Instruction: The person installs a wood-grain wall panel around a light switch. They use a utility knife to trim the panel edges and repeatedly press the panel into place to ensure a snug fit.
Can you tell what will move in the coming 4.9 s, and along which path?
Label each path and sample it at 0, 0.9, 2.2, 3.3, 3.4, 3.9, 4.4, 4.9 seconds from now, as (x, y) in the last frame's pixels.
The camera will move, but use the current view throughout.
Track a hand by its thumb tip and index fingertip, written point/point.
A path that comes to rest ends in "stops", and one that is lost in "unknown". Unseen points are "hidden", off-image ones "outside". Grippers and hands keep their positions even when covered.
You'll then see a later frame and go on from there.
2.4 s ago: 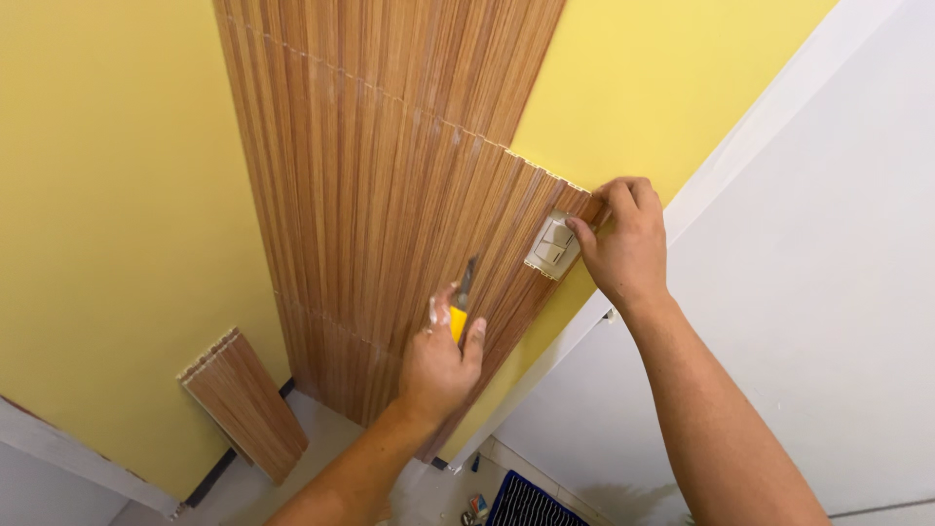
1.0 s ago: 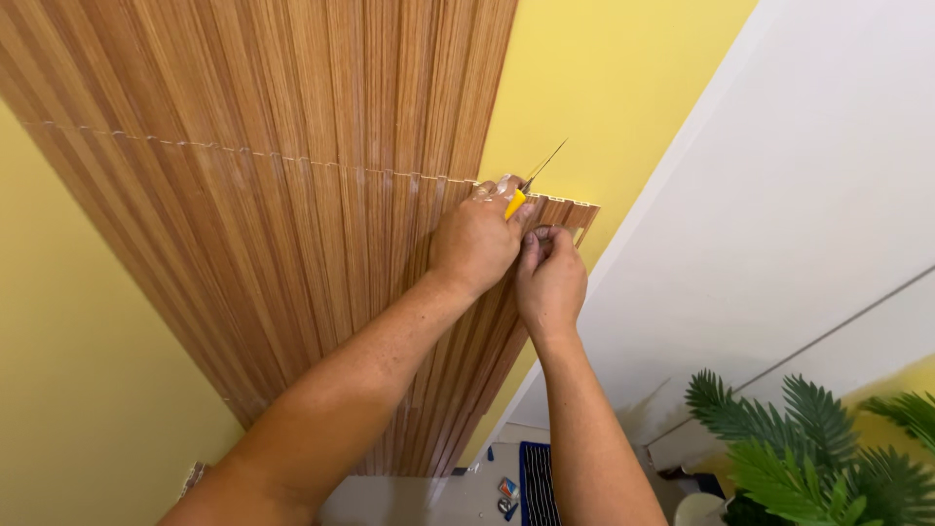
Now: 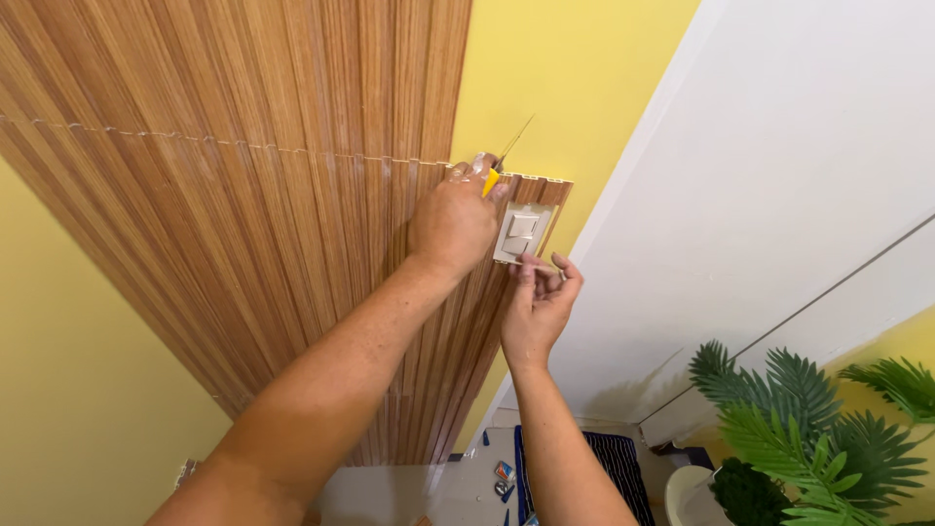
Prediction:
yellow utility knife: (495, 171) (495, 171) (483, 169) (472, 169) (470, 167) (455, 164) (460, 165) (437, 168)
wood-grain panel with switch cutout: (494, 300) (503, 288) (513, 285) (503, 289) (503, 286) (509, 280) (502, 279) (500, 288)
thin panel strip: (545, 269) (473, 308) hidden hidden hidden hidden hidden hidden
left hand: (506, 184)/(488, 157) (502, 189)/(485, 159) (504, 187)/(482, 168) (488, 186)/(466, 160) (486, 187)/(464, 158) (477, 188)/(450, 157) (480, 187)/(458, 159) (486, 183)/(421, 153)
right hand: (527, 265)/(539, 259) (461, 302)/(470, 306) (518, 263)/(522, 266) (507, 265)/(512, 267) (507, 266)/(511, 268) (506, 263)/(515, 267) (502, 259)/(510, 261) (526, 237)/(549, 220)

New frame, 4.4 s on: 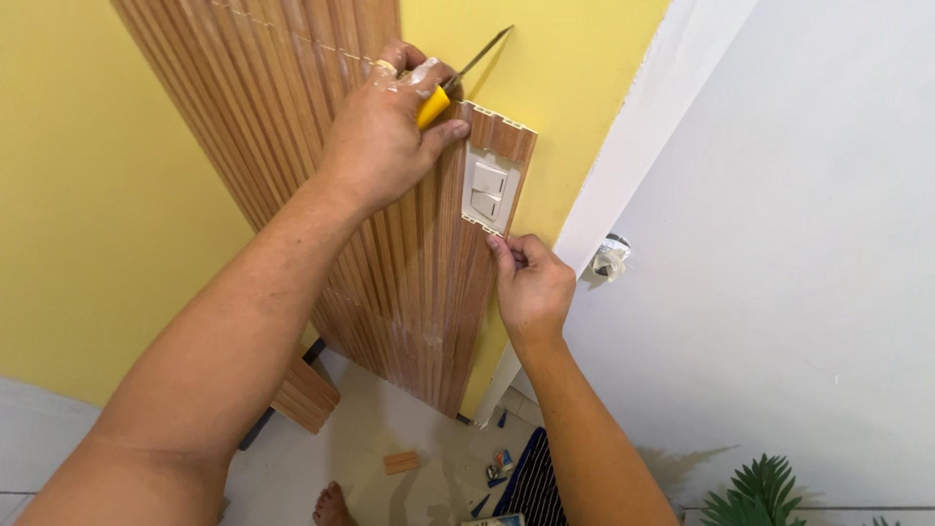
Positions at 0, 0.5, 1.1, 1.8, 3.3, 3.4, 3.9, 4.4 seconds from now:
yellow utility knife: (446, 91) (419, 87) (388, 158) hidden hidden hidden hidden hidden
wood-grain panel with switch cutout: (470, 259) (457, 267) (430, 264) (449, 253) (459, 254) (460, 254) stops
left hand: (465, 128)/(448, 82) (474, 125)/(411, 65) (381, 168)/(406, 166) (439, 207)/(439, 173) (450, 202)/(444, 192) (450, 202)/(444, 193) (448, 202)/(443, 182) (445, 210)/(444, 175)
right hand: (493, 237)/(507, 245) (498, 212)/(537, 202) (504, 130)/(509, 114) (498, 125)/(506, 103) (493, 127)/(506, 119) stops

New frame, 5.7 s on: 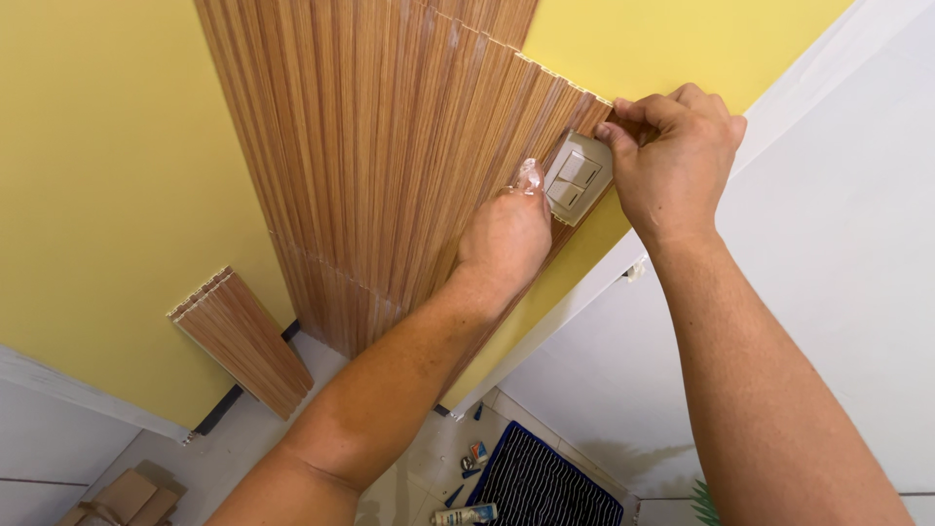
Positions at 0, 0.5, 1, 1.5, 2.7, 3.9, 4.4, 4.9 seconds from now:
wood-grain panel with switch cutout: (555, 241) (555, 237) (552, 236) (551, 236) (540, 230) (532, 233) stops
left hand: (532, 193)/(526, 171) (533, 197)/(525, 172) (533, 200)/(526, 175) (533, 201)/(525, 179) (529, 212)/(519, 193) (519, 224)/(508, 227) (516, 228)/(506, 233) (512, 236)/(501, 246)
right hand: (603, 127)/(619, 121) (607, 130)/(620, 119) (606, 131)/(621, 114) (609, 129)/(622, 114) (613, 120)/(622, 98) stops

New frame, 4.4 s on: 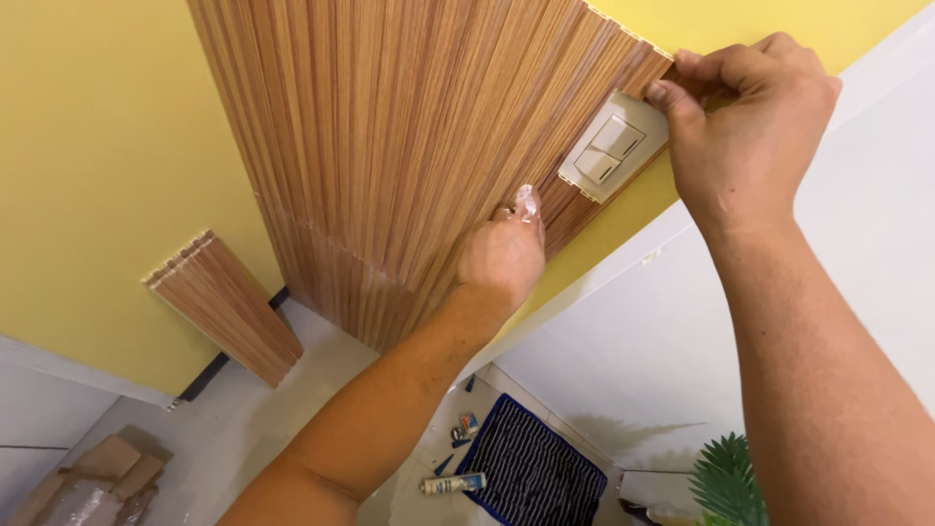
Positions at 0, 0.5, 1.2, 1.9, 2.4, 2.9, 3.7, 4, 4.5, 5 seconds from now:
yellow utility knife: hidden hidden hidden hidden (535, 209) (562, 165) (627, 59) (629, 54) (633, 65) (632, 68)
wood-grain panel with switch cutout: (560, 221) (555, 223) (555, 224) (552, 222) (560, 225) (549, 228) (553, 238) (525, 228) (516, 236) (512, 241)
left hand: (535, 212)/(521, 216) (529, 221)/(515, 230) (525, 227)/(512, 223) (523, 225)/(513, 225) (529, 226)/(515, 229) (522, 240)/(506, 263) (633, 80)/(643, 36) (629, 81)/(643, 45) (626, 93)/(643, 34) (621, 93)/(638, 31)
right hand: (667, 95)/(684, 75) (662, 95)/(682, 72) (662, 96)/(683, 76) (656, 99)/(674, 76) (656, 102)/(677, 91) (654, 116)/(672, 101) (658, 146)/(695, 116) (584, 173)/(598, 165) (596, 160)/(595, 166) (590, 159)/(595, 170)

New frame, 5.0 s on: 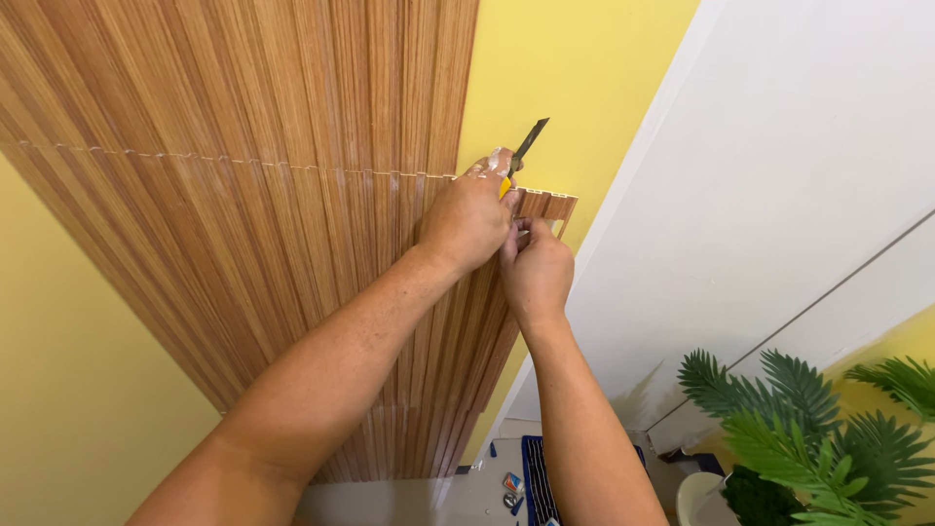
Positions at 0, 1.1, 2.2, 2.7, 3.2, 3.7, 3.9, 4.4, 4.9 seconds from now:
right hand: (510, 228)/(516, 231) (501, 237)/(515, 235) (514, 220)/(513, 232) (518, 227)/(516, 234) (496, 270)/(508, 259) (494, 268)/(508, 262) (493, 268)/(508, 263) (477, 310)/(491, 310) (501, 275)/(502, 270)

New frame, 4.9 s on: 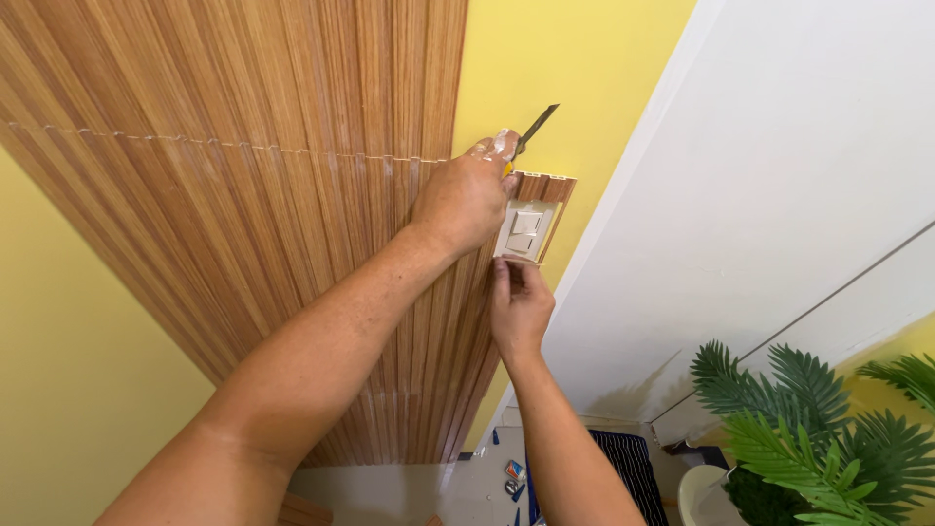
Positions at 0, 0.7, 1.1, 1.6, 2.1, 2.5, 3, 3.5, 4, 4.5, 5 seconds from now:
yellow utility knife: (513, 158) (516, 150) (507, 149) (497, 152) (486, 149) (485, 157) (478, 172) (475, 170) (465, 181) (471, 187) (470, 201)
wood-grain panel with switch cutout: (485, 297) (480, 300) (499, 286) (501, 294) (491, 296) (503, 285) (510, 283) (501, 285) (494, 281) (494, 278) (502, 286)
thin panel strip: (482, 285) (495, 285) (457, 294) hidden hidden hidden hidden hidden hidden hidden hidden
left hand: (515, 175)/(511, 136) (505, 187)/(511, 138) (504, 187)/(497, 138) (501, 187)/(489, 140) (494, 190)/(475, 142) (491, 186)/(481, 152) (490, 190)/(476, 161) (485, 187)/(472, 163) (485, 187)/(455, 157) (484, 192)/(461, 164) (490, 200)/(461, 181)
right hand: (500, 264)/(501, 259) (490, 272)/(494, 265) (464, 323)/(470, 316) (497, 273)/(546, 236) (483, 260)/(539, 223) (503, 253)/(529, 230) (505, 255)/(526, 234) (495, 252)/(525, 225) (485, 229)/(540, 186) stops

